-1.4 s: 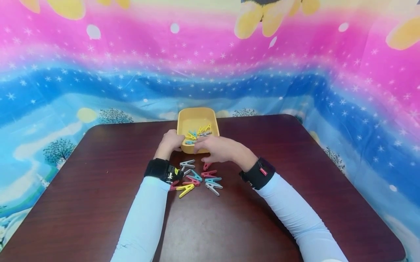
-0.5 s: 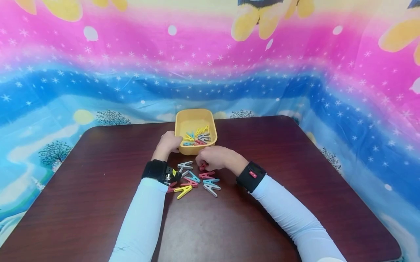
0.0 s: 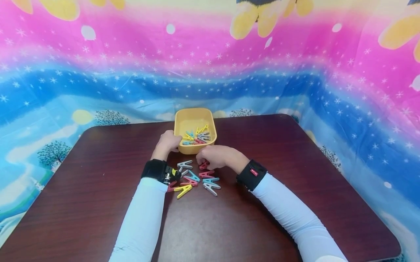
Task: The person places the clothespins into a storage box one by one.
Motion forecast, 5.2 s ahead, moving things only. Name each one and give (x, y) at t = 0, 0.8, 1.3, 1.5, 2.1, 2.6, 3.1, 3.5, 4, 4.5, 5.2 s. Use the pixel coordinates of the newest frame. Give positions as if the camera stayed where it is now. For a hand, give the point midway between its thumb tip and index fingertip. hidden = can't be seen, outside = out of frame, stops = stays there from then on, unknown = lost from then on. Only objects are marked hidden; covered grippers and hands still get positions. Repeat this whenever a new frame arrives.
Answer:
red clothespin: (203, 166) (201, 165) (199, 163) (198, 161) (201, 124) (200, 118) (199, 123) stops
right hand: (205, 169) (204, 168) (201, 167) (200, 165) (202, 127) (204, 120) (201, 123) (201, 124) (202, 124) (206, 119) (212, 127)

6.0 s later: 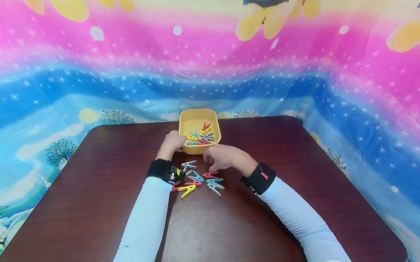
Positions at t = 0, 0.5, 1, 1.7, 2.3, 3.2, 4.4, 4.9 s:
red clothespin: (210, 175) (210, 173) (209, 169) (209, 168) (207, 166) (203, 137) (188, 130) (188, 130)
right hand: (210, 168) (209, 173) (211, 171) (213, 171) (211, 169) (205, 140) (192, 125) (192, 126)

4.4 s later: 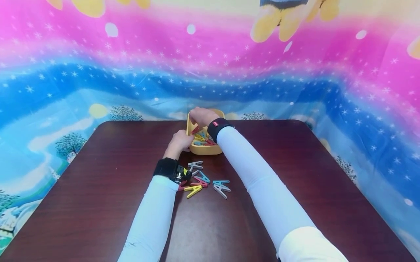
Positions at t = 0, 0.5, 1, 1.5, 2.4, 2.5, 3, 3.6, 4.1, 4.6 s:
blue clothespin: (221, 184) (221, 184) (221, 184) (221, 184) (221, 184) (221, 184) (221, 182) (222, 183) (221, 180) (219, 176)
right hand: (200, 125) (201, 126) (204, 122) (216, 136) (227, 182) (226, 182) (224, 176) (224, 184) (220, 179) (223, 178)

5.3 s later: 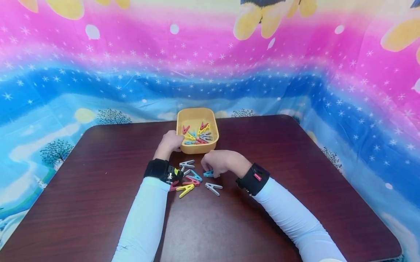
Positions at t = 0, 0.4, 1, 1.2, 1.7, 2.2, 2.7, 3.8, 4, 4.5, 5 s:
blue clothespin: (209, 174) (209, 174) (203, 157) (201, 139) (196, 122) (193, 125) stops
right hand: (213, 177) (213, 177) (206, 159) (205, 141) (201, 120) (194, 122) (191, 122) (206, 127) (209, 140) (210, 162) (214, 185)

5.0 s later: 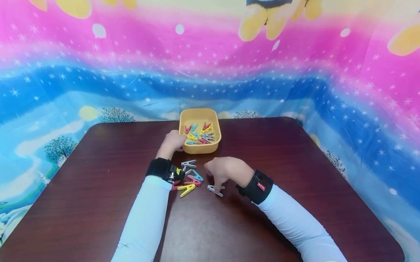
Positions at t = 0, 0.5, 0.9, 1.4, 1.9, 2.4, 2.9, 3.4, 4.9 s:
gray clothespin: (215, 190) (215, 180) (213, 177) (212, 176) (211, 175) (211, 175) (211, 176) (211, 175) (200, 124)
right hand: (215, 186) (217, 181) (214, 178) (217, 178) (216, 179) (217, 179) (217, 180) (217, 180) (203, 117)

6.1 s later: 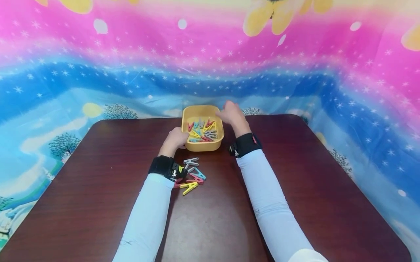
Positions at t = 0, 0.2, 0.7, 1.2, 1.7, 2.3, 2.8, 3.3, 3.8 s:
left hand: (188, 134) (188, 134) (188, 135) (185, 124) (178, 138) (180, 170) stops
right hand: (220, 115) (221, 127) stops

